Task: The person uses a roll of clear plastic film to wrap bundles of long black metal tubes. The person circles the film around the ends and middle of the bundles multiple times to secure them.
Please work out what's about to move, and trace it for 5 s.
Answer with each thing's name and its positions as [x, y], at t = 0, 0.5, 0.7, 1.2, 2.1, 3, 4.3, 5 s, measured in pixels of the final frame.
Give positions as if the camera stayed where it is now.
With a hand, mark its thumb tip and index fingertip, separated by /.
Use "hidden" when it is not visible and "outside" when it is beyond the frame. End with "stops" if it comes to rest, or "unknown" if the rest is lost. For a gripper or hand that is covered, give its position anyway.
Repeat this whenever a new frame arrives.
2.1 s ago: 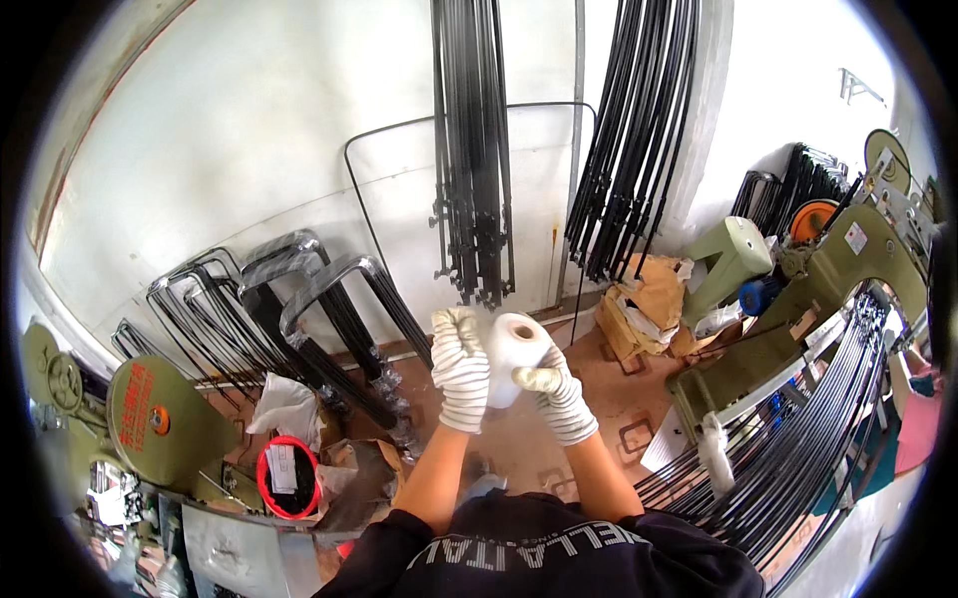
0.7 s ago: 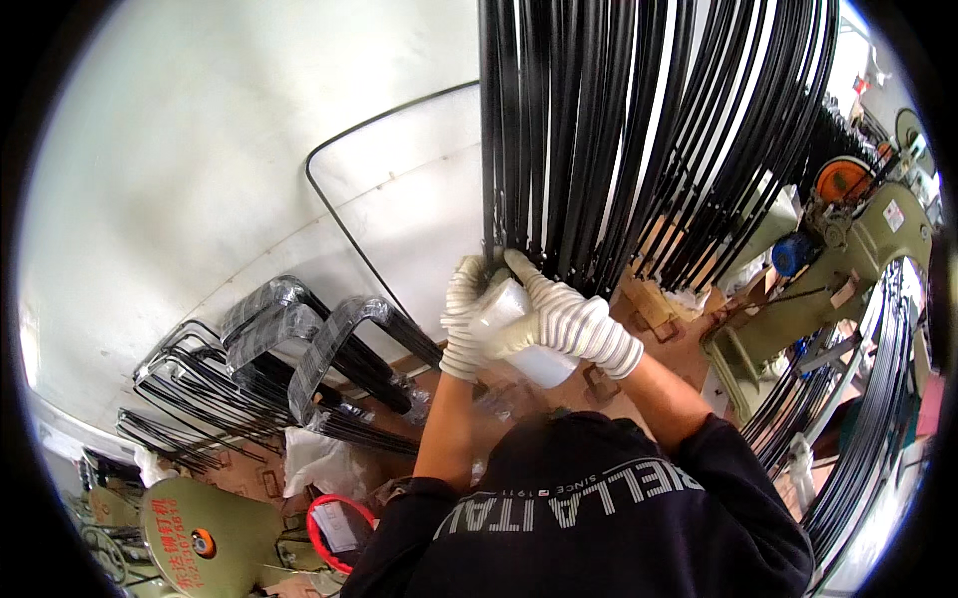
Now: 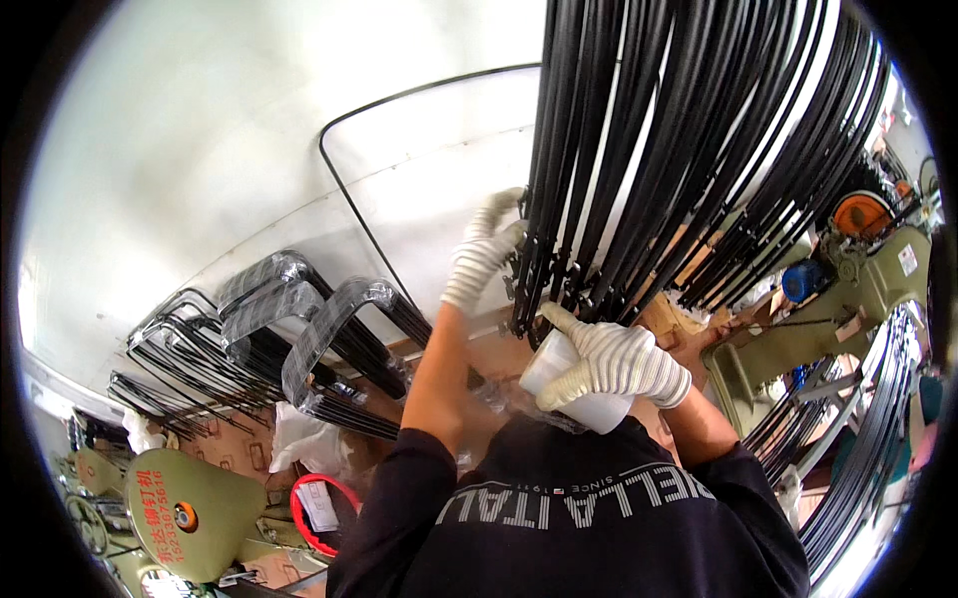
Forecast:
roll of clear plastic film: [576, 383] [586, 377] [588, 374] [572, 357] [593, 362] [659, 374] [783, 321] [762, 286]
bundle of long black metal tubes: [629, 157] [638, 170] [639, 157] [646, 151] [640, 159] [625, 193] [668, 134] [668, 134]
bundle of long black metal tubes: [801, 172] [801, 172] [801, 172] [801, 172] [801, 172] [801, 172] [786, 188] [753, 190]
left hand: [523, 221]/[516, 196] [526, 225]/[523, 199] [524, 216]/[518, 190] [539, 197]/[530, 175] [521, 200]/[521, 205] [546, 302]/[546, 229] [741, 236]/[725, 195] [708, 243]/[693, 205]
right hand: [551, 409]/[552, 308] [570, 398]/[551, 303] [573, 399]/[558, 304] [559, 400]/[551, 263] [599, 401]/[564, 272] [688, 407]/[632, 318] [806, 334]/[776, 261] [784, 292]/[749, 240]

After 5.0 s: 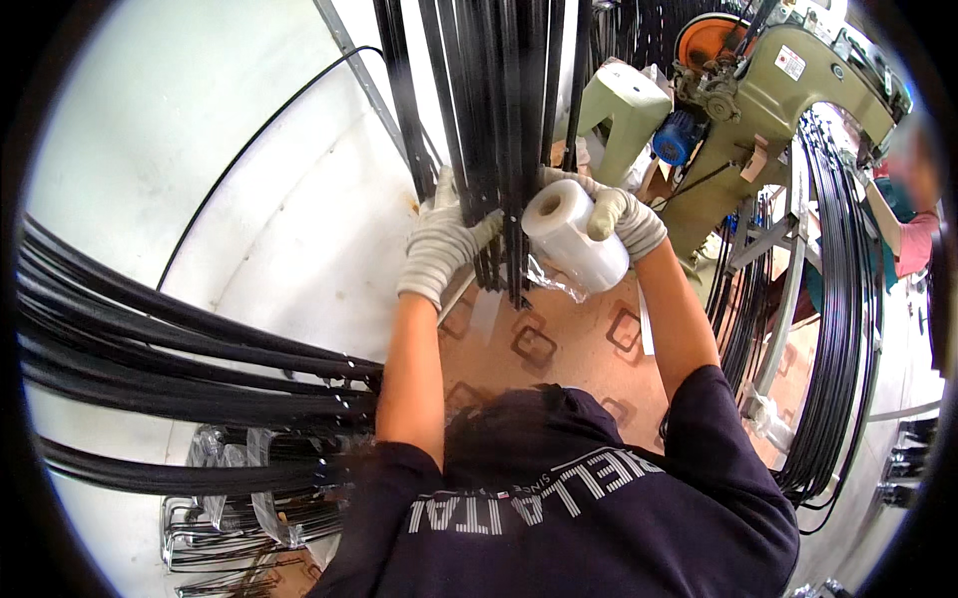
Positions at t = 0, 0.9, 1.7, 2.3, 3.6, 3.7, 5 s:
roll of clear plastic film: [575, 236] [615, 236] [534, 404] [532, 471] [297, 314] [303, 323] [307, 387]
bundle of long black metal tubes: [172, 374] [172, 374] [172, 374] [172, 374] [239, 276] [239, 278] [299, 320]
bundle of long black metal tubes: [491, 127] [237, 369] stops
left hand: [490, 214]/[453, 180] [373, 142]/[370, 128] [459, 355]/[474, 356] [319, 507]/[316, 488] [289, 334]/[301, 303] [288, 336]/[298, 305] [316, 402]/[323, 343]
right hand: [601, 237]/[536, 179] [655, 229]/[586, 157] [612, 344]/[518, 333] [599, 401]/[501, 411] [339, 283]/[320, 236] [340, 285]/[321, 239] [363, 415]/[335, 403]

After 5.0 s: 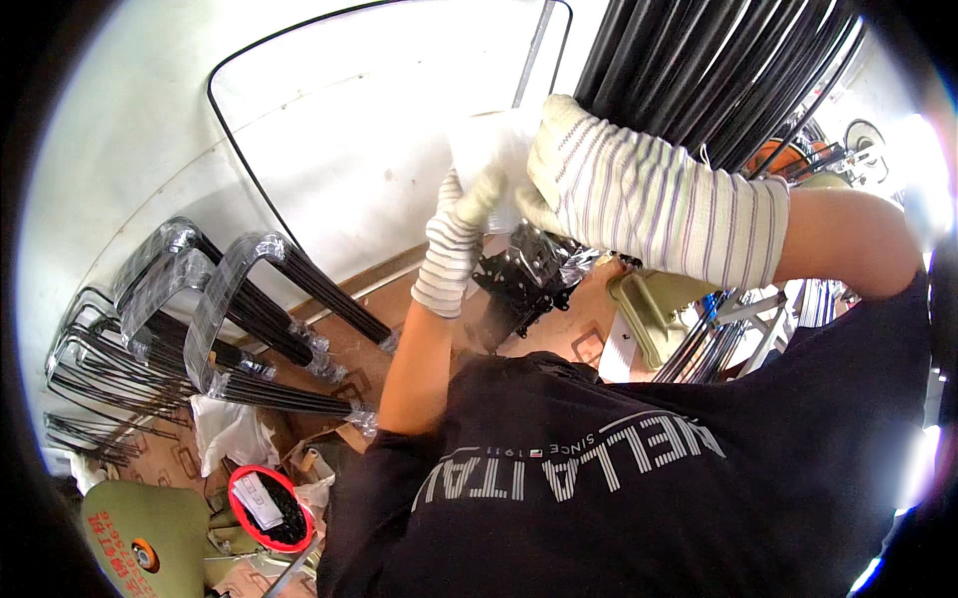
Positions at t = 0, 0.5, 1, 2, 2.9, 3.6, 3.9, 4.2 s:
roll of clear plastic film: [491, 157] [613, 301] [679, 231] hidden [354, 268] [578, 382] [638, 373] [694, 270]
bundle of long black metal tubes: [659, 90] [608, 81] [635, 69] [479, 45] [523, 121] [617, 196] [617, 196] [592, 202]
left hand: [491, 173]/[479, 151] [604, 364]/[613, 251] [680, 272]/[634, 204] [464, 170]/[466, 158] [374, 280]/[349, 241] [556, 411]/[571, 328] [574, 361]/[570, 293] [513, 223]/[527, 220]
right hand: [583, 188]/[553, 169] [564, 163]/[562, 152] [757, 202]/[770, 155] [484, 150]/[452, 126] [543, 190]/[515, 186] [585, 427]/[576, 324] [639, 420]/[638, 323] [701, 264]/[704, 235]

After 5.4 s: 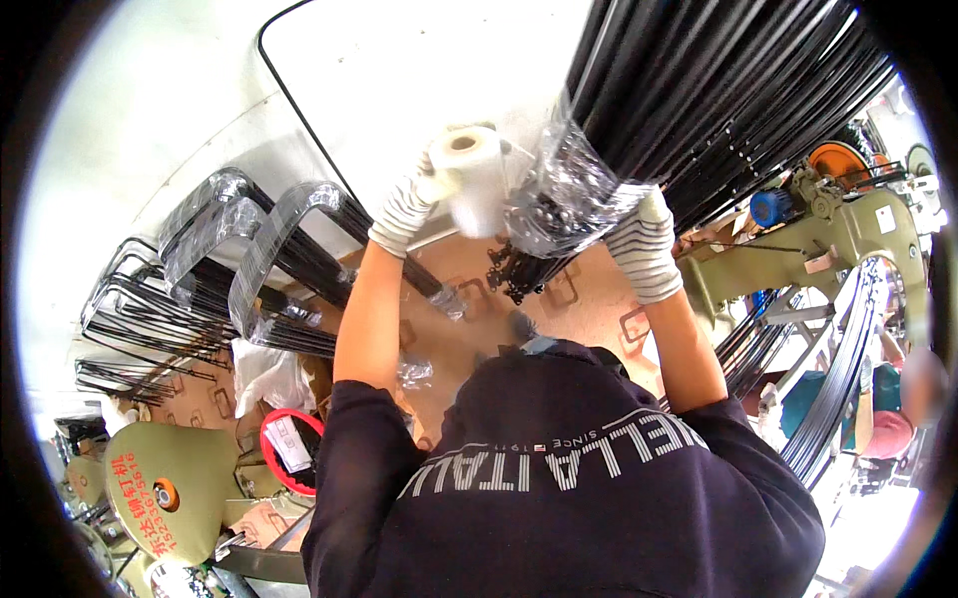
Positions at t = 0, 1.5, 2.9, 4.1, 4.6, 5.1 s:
roll of clear plastic film: [470, 179] [696, 343] [547, 325] [520, 249] [496, 304] [546, 368]
bundle of long black metal tubes: [659, 112] [598, 166] [628, 159] [701, 163] [725, 183] [724, 180]
left hand: [452, 173]/[488, 134] [549, 198]/[571, 202] [554, 354]/[532, 289] [509, 250]/[517, 235] [489, 282]/[502, 276] [534, 401]/[542, 334]
right hand: [648, 176]/[611, 156] [685, 364]/[701, 303] [528, 360]/[548, 303] [578, 238]/[565, 222] [550, 262]/[554, 261] [561, 389]/[573, 341]

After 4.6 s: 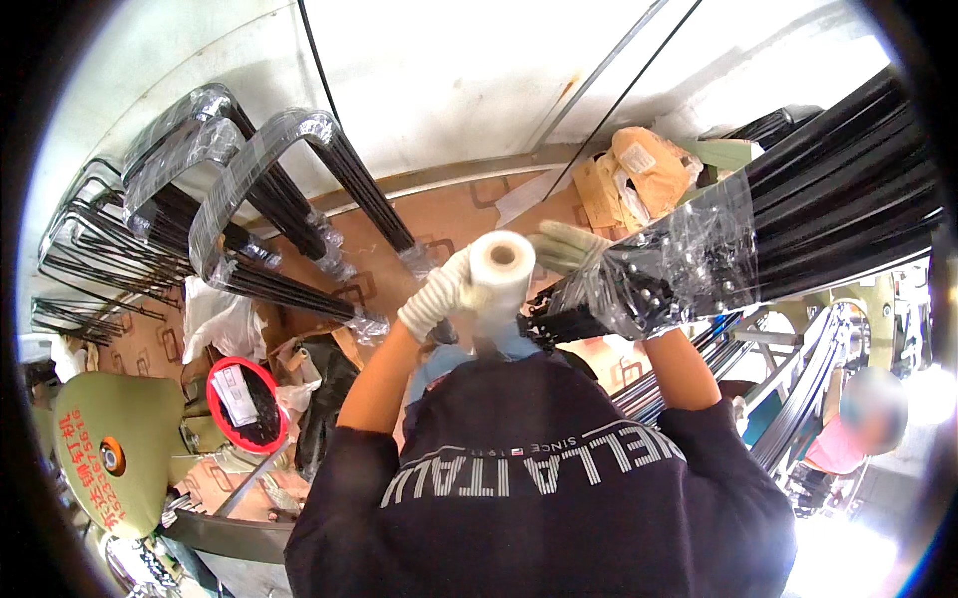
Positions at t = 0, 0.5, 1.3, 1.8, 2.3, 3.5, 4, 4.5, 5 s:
roll of clear plastic film: [500, 277] [545, 353] [621, 360] [561, 311] [501, 264] [567, 358] [603, 371] hidden hidden
bundle of long black metal tubes: [778, 217] [767, 210] [718, 205] [717, 197] [739, 171] [749, 206] [749, 206] [614, 182] [574, 132]
left hand: [497, 252]/[512, 248] [534, 388]/[551, 317] [588, 220]/[595, 218] [560, 219]/[570, 214] [501, 250]/[505, 228] [578, 390]/[544, 313] [553, 293]/[552, 284] [525, 252]/[527, 246] [494, 239]/[515, 243]
right hand: [579, 245]/[581, 244] [553, 376]/[570, 327] [613, 372]/[638, 330] [578, 250]/[583, 226] [565, 252]/[565, 227] [547, 399]/[561, 336] [613, 393]/[601, 340] [554, 268]/[555, 249] [525, 266]/[519, 257]

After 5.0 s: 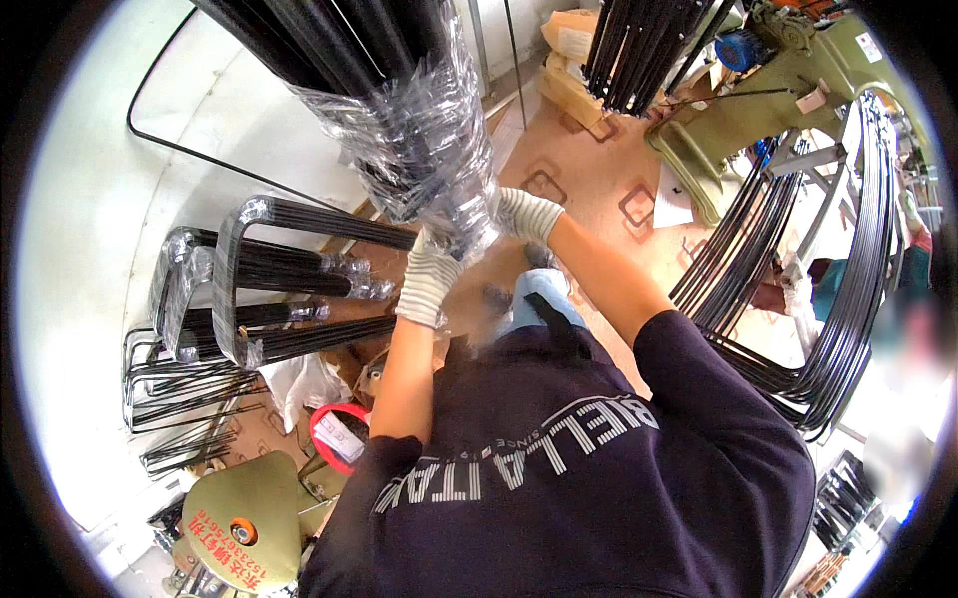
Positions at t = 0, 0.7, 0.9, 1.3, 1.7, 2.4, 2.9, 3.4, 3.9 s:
roll of clear plastic film: hidden [432, 199] [447, 207] [413, 270] [396, 253] [383, 179] [418, 124] [588, 133] [584, 252]
bundle of long black metal tubes: [382, 90] [471, 55] [535, 2] outside outside outside outside [490, 1] [298, 44]
left hand: [423, 212]/[452, 201] [452, 188]/[461, 178] [430, 195]/[454, 186] [372, 270]/[418, 228] [352, 259]/[386, 233] [384, 187]/[358, 152] [433, 149]/[392, 121] [460, 170]/[492, 169] [474, 246]/[464, 214]
right hand: [479, 215]/[473, 208] [493, 164]/[465, 193] [482, 162]/[461, 184] [502, 174]/[488, 189] [461, 91]/[453, 87] [447, 113]/[437, 106] [462, 124]/[450, 111] [587, 123]/[548, 107] [661, 222]/[551, 206]

